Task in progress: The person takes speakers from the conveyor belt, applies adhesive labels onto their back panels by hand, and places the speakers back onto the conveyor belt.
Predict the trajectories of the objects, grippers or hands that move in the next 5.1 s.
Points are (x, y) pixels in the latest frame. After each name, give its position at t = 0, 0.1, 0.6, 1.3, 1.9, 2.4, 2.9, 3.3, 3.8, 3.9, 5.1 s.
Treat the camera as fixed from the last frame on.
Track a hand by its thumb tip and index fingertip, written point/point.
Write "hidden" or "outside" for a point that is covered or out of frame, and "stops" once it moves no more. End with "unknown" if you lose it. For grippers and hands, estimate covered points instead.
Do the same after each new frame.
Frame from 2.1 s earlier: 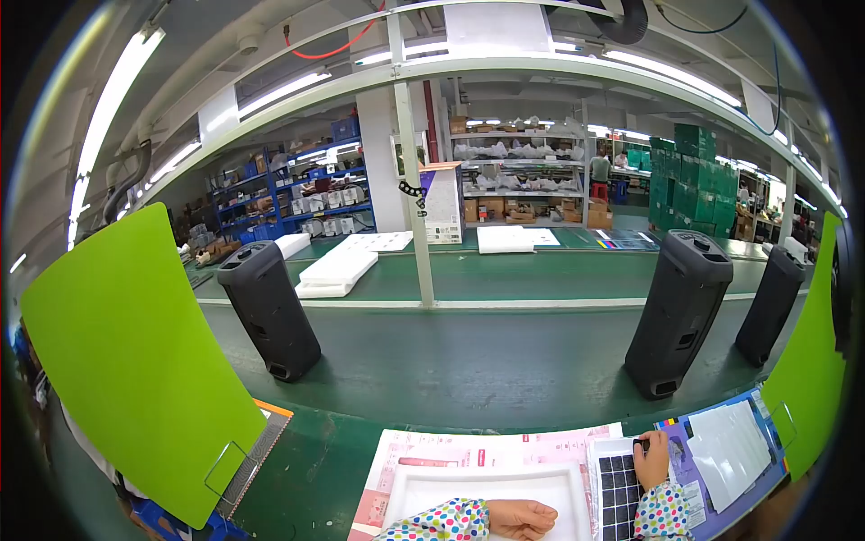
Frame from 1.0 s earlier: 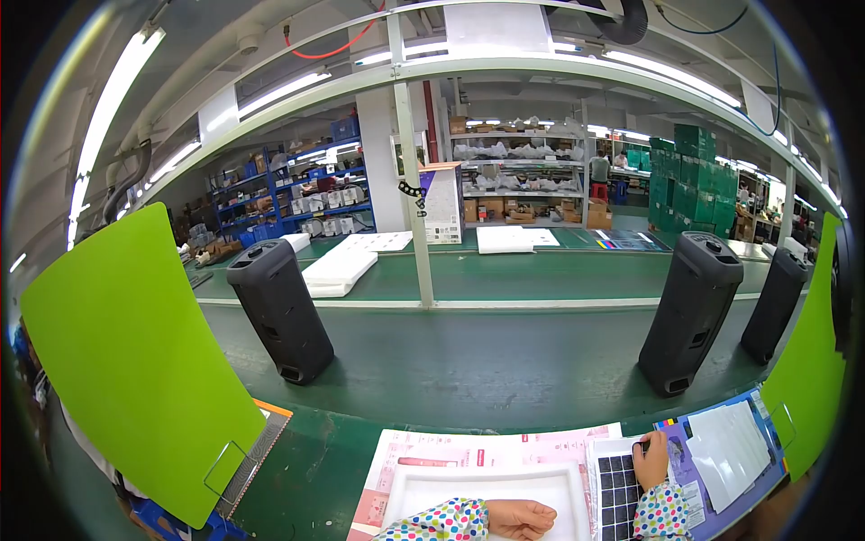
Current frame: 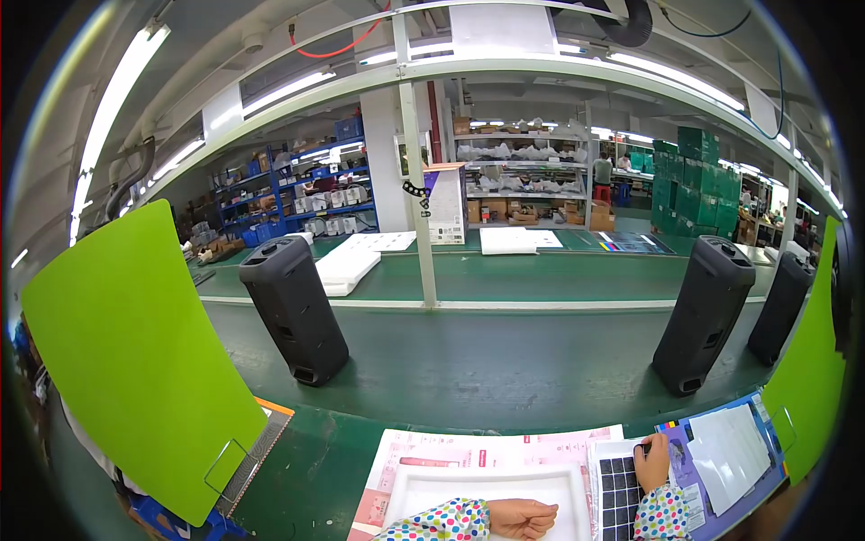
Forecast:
small black adhesive label: (646, 449) (646, 449) (645, 449) (645, 448) (644, 449) (644, 449) (641, 450) (640, 451) (636, 452) (631, 453) (626, 451)
left hand: (554, 504)/(535, 519) (549, 486)/(540, 500) (534, 464)/(532, 478) (533, 464)/(531, 478) unknown

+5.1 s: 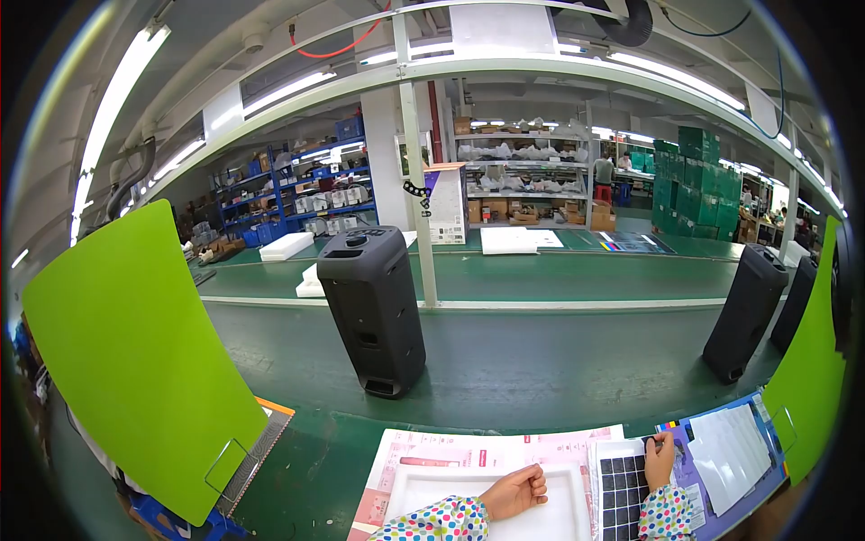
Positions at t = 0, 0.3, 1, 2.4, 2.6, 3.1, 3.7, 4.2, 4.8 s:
black speaker: (372, 311) (372, 311) (372, 311) (372, 311) (372, 311) (372, 311) (372, 311) (406, 309) (389, 325)
small black adhesive label: (657, 442) (655, 441) (650, 443) (641, 444) (640, 444) (655, 414) (653, 415) (605, 366) (480, 324)
right hand: (650, 443)/(655, 439) (649, 442)/(656, 435) (643, 444)/(650, 434) (634, 446)/(642, 435) (632, 446)/(642, 433) (629, 449)/(656, 421) (621, 453)/(653, 423) (544, 439)/(582, 386) (425, 391)/(478, 332)

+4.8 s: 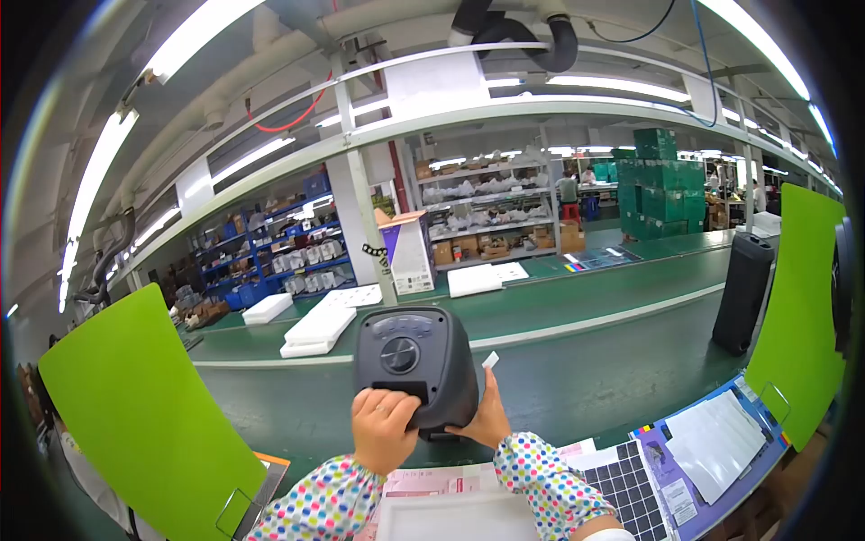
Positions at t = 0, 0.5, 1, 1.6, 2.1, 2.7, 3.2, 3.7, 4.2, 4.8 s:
black speaker: (415, 375) (415, 457) (459, 494) (443, 486) (439, 481) stops
small black adhesive label: (491, 360) (515, 402) (497, 419) (479, 435) (441, 454) stops
left hand: (410, 415)/(416, 401) (365, 327)/(368, 292) (440, 381)/(449, 364) (424, 463)/(421, 442) (459, 509)/(435, 482) (465, 512)/(439, 488) stops
right hand: (450, 430)/(491, 367) (451, 509)/(513, 414) (480, 490)/(516, 468) (491, 437)/(491, 432) (433, 442)/(443, 445) stops

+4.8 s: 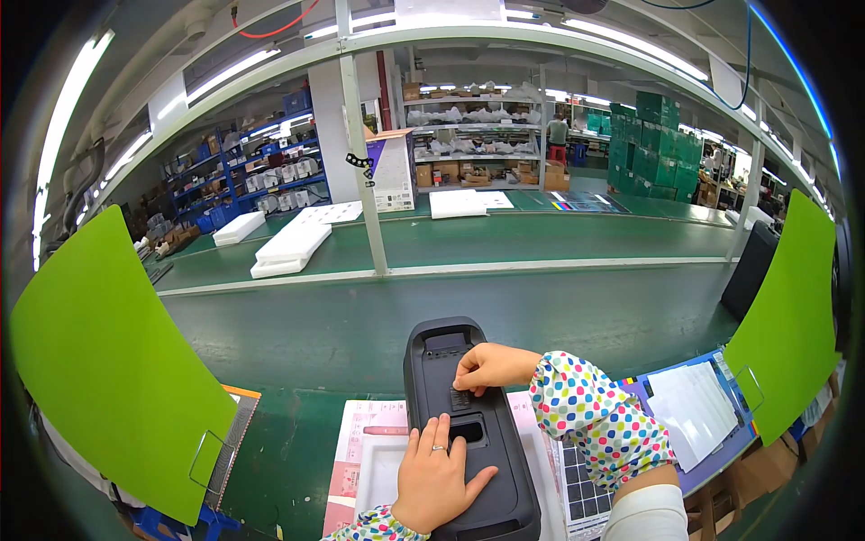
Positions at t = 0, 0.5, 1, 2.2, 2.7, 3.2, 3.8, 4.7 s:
black speaker: (464, 429) (464, 428) (465, 429) (464, 429) (461, 430) (463, 430) (465, 427) (479, 415)
left hand: (491, 468)/(458, 442) (491, 468)/(458, 441) (492, 469)/(457, 442) (483, 447)/(462, 407) (471, 438)/(452, 396) (477, 432)/(452, 391) (477, 439)/(464, 403) outside/(497, 528)
right hand: (454, 385)/(463, 390) (453, 386)/(462, 390) (453, 387)/(462, 389) (470, 395)/(462, 377) (481, 399)/(468, 384) (478, 408)/(466, 387) (486, 410)/(472, 396) (406, 339)/(440, 329)

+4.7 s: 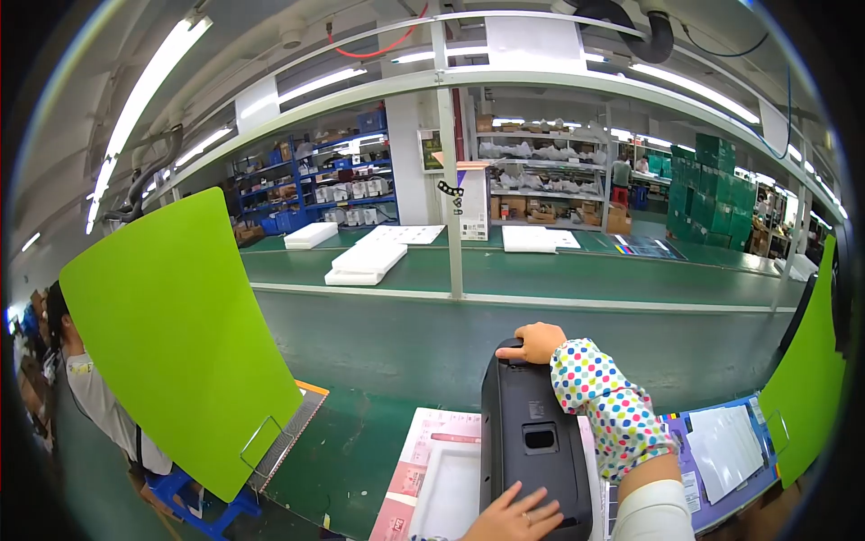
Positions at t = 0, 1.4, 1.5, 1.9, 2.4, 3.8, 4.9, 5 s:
black speaker: (535, 436) (524, 326) (673, 301) stops
left hand: outside/(560, 519) (421, 472)/(418, 471) (429, 475)/(420, 471) (436, 488)/(425, 456) (433, 486)/(430, 457) (435, 486)/(437, 463) (560, 499)/(553, 505) (563, 496)/(558, 509)
right hand: (496, 353)/(522, 348) (531, 299)/(555, 253) (532, 312)/(552, 264) (581, 488)/(595, 455) (583, 485)/(589, 460) (581, 486)/(578, 477) (650, 443)/(658, 423) (648, 438)/(656, 419)

